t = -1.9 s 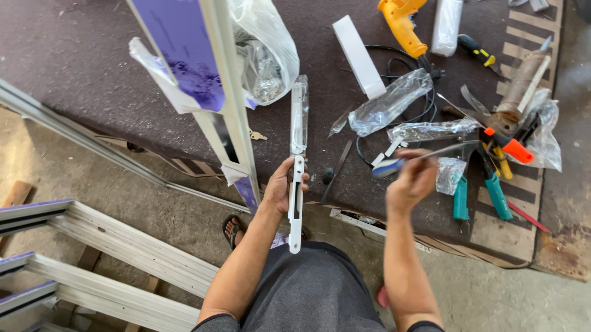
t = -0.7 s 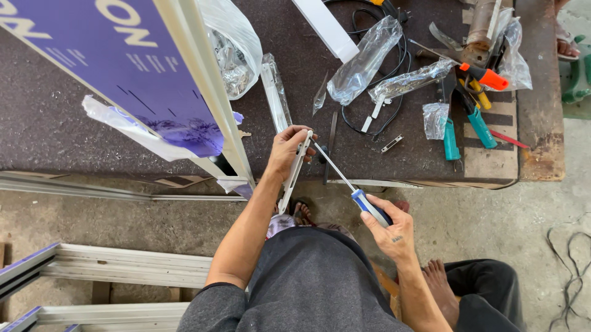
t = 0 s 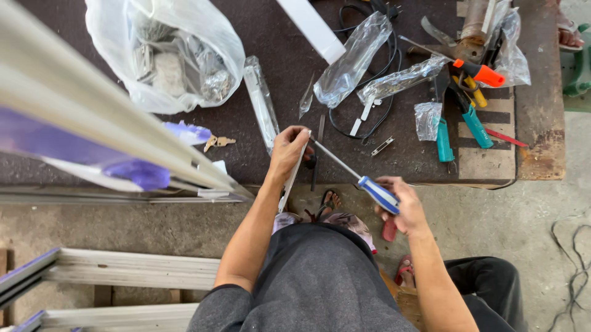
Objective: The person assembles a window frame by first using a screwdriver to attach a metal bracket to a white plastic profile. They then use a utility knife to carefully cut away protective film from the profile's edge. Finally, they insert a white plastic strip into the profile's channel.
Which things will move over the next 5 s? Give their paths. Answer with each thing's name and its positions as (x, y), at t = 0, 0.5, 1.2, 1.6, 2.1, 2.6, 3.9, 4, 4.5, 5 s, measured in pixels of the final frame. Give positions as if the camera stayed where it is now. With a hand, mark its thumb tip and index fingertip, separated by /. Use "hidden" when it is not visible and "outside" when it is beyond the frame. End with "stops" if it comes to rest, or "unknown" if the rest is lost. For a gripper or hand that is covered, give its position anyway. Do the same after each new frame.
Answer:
white window lock handle: (293, 175) (283, 172) (284, 172) (283, 172) (286, 170) (285, 169) (287, 170) (287, 164) (287, 166) (312, 194)
blue and white screwdriver: (362, 180) (357, 166) (355, 169) (356, 173) (354, 172) (357, 172) (362, 180) (363, 181) (358, 193) (347, 198)
left hand: (310, 125)/(313, 128) (298, 123)/(302, 126) (299, 122)/(302, 126) (300, 122)/(302, 126) (298, 120)/(302, 121) (301, 121)/(308, 125) (294, 111)/(301, 125) (278, 104)/(293, 117) (284, 179)/(282, 167) (311, 217)/(306, 203)
right hand: (392, 183)/(378, 183) (392, 177)/(397, 164) (387, 185)/(385, 175) (387, 185)/(384, 174) (383, 190)/(382, 178) (382, 195)/(389, 178) (385, 200)/(390, 192) (387, 203)/(391, 195) (377, 214)/(377, 206) (325, 216)/(330, 209)

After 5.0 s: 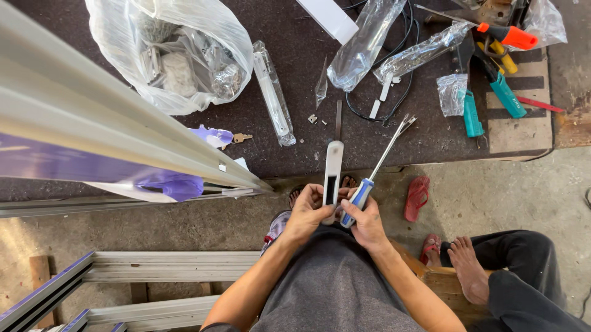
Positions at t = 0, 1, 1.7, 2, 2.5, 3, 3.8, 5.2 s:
white window lock handle: (331, 182) (303, 166) (311, 140) (316, 136) (311, 132) (310, 132) (301, 166) (302, 167)
blue and white screwdriver: (368, 183) (365, 196) (372, 188) (371, 182) (380, 160) (379, 159) (377, 156) (373, 162)
left hand: (332, 205)/(326, 192) (312, 138)/(309, 121) (316, 140)/(314, 128) (317, 138)/(314, 126) (316, 133)/(311, 124) (315, 132)/(310, 121) stops
right hand: (347, 203)/(351, 195) (365, 220)/(373, 193) (380, 215)/(382, 195) (402, 186)/(392, 184) (417, 173)/(423, 158) (418, 169)/(414, 159) (410, 173)/(411, 155) (410, 168)/(399, 161)

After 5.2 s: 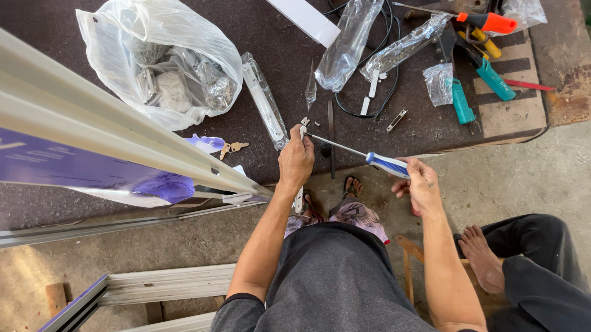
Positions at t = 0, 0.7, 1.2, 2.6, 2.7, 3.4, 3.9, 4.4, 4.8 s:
white window lock handle: (301, 170) (298, 170) (300, 168) (307, 170) (317, 171) (270, 191) (215, 166) (211, 175) (207, 180)
blue and white screwdriver: (369, 158) (365, 160) (375, 157) (356, 140) stops
aluminium window frame with purple film: (174, 168) (174, 168) (174, 168) (174, 168) (174, 168) (174, 168) (174, 168) (174, 168) (186, 172)
small metal bracket: hidden hidden (305, 123) (287, 133) stops
left hand: (307, 135)/(301, 123) (306, 130)/(299, 117) (309, 130)/(296, 120) (284, 144)/(281, 134) (290, 149)/(287, 140) (286, 196)/(260, 187) (237, 164)/(201, 165) (231, 170)/(194, 173) (222, 178)/(192, 177)
right hand: (408, 160)/(396, 155) (394, 164)/(388, 158) (401, 172)/(404, 158) (371, 168)/(376, 149) (370, 178)/(358, 168) (320, 183)/(303, 158) (283, 177)/(273, 161) (249, 178)/(239, 149) (218, 184)/(212, 146)

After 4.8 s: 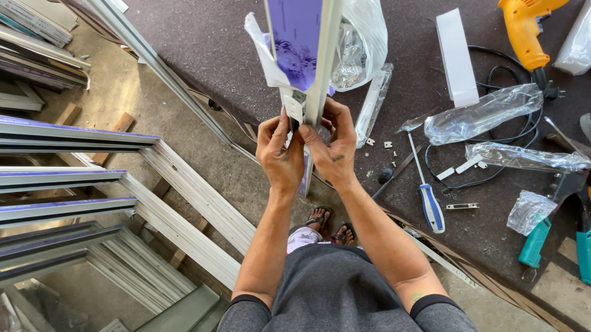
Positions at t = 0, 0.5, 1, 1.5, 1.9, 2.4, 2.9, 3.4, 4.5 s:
white window lock handle: (295, 118) (291, 116) (331, 126) (398, 151) (428, 171) (414, 181) (388, 166) (368, 156) (369, 155)
aluminium window frame with purple film: (305, 83) (302, 82) (330, 87) (385, 100) (400, 117) (404, 127) (404, 120) (404, 117) (393, 109)
left hand: (302, 127)/(287, 107) (298, 124)/(288, 107) (313, 138)/(287, 103) (335, 152)/(329, 113) (341, 166)/(344, 129) (341, 168)/(338, 137) (335, 161)/(330, 128) (336, 160)/(315, 127) (338, 160)/(322, 141)
right hand: (300, 125)/(319, 98) (294, 119)/(317, 108) (316, 125)/(336, 114) (349, 143)/(372, 134) (359, 153)/(384, 143) (352, 155)/(374, 146) (333, 141)/(373, 138) (343, 115)/(358, 128) (335, 120)/(367, 129)

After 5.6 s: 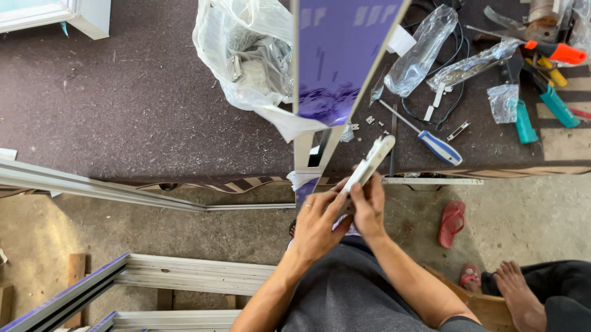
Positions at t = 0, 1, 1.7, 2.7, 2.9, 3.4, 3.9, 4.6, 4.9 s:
white window lock handle: (364, 175) (355, 80) stops
aluminium window frame with purple film: (321, 120) (238, 180) outside outside outside outside outside outside (81, 241)
left hand: (346, 219)/(344, 194) (276, 178)/(181, 172) outside outside outside outside outside outside outside
right hand: (356, 173)/(356, 161) (297, 224)/(261, 182) outside/(201, 330) outside/(160, 318) (94, 287)/(73, 261) outside unknown

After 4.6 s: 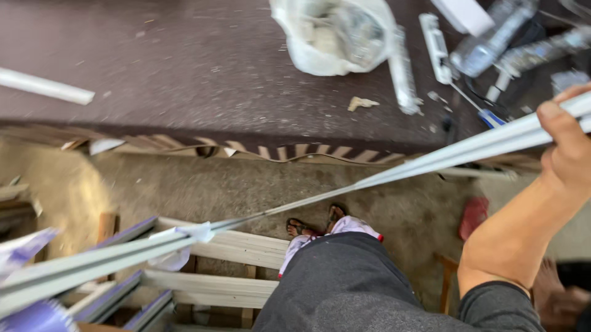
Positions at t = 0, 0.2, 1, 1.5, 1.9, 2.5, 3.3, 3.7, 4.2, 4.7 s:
aluminium window frame with purple film: (111, 260) (184, 176) (262, 87) (268, 88) (296, 75) (292, 40) (284, 38) (282, 38) (287, 39) (290, 42)
flat metal file: (448, 121) (448, 121) (448, 121) (457, 118) (456, 142) (311, 155) (285, 137) (283, 114) (288, 113) (291, 113)
left hand: outside/(20, 238) (55, 189)/(82, 153) (151, 50)/(179, 47) (203, 54)/(205, 21) (306, 95)/(300, 76) (303, 18)/outside (298, 16)/outside (293, 16)/outside (297, 17)/outside (304, 23)/outside
right hand: (543, 112)/(564, 101) outside outside (446, 131)/(461, 119) (446, 156)/(437, 155) (300, 185)/(311, 165) (277, 158)/(287, 133) (277, 150)/(288, 126) (275, 144)/(286, 120) (279, 148)/(289, 123)

